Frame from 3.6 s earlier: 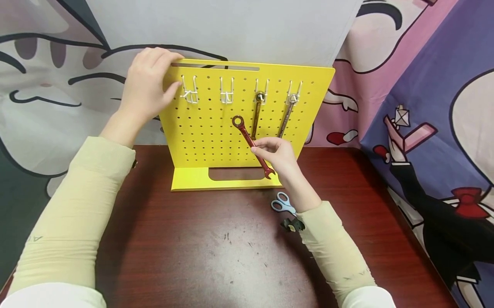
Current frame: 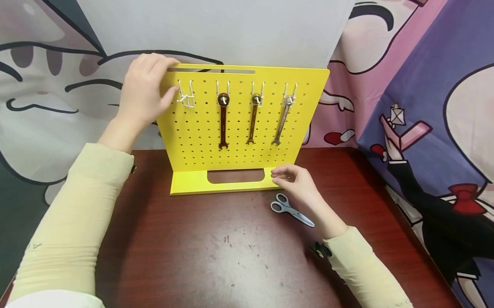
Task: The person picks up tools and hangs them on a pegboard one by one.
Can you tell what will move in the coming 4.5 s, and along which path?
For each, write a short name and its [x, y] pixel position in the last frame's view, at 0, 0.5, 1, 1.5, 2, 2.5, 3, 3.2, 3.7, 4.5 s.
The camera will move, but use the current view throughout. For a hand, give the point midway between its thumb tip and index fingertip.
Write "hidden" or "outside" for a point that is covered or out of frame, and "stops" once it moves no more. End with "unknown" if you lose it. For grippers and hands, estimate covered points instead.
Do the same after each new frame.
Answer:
light blue scissors: [290, 210] [290, 210] [290, 210] [290, 209] [289, 210] [290, 209] [287, 209] [285, 208] [271, 194] [234, 162]
right hand: [273, 177] [286, 193] [292, 205] [293, 213] [294, 215] [296, 216] [294, 214] [292, 213] [277, 199] [240, 166]

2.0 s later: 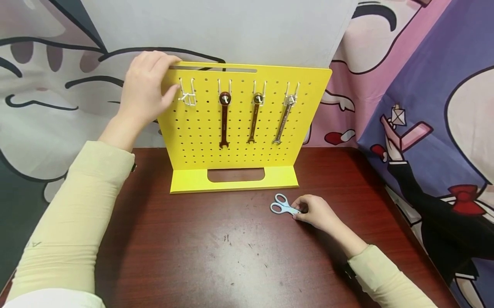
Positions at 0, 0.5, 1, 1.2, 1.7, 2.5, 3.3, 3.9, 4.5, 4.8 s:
light blue scissors: [290, 210] [290, 209] [288, 209] [286, 208] [272, 193] [235, 161] [204, 118] [203, 117] [195, 118] [193, 117]
right hand: [294, 214] [296, 216] [295, 214] [293, 213] [278, 198] [241, 165] [207, 125] [203, 121] [192, 123] [190, 123]

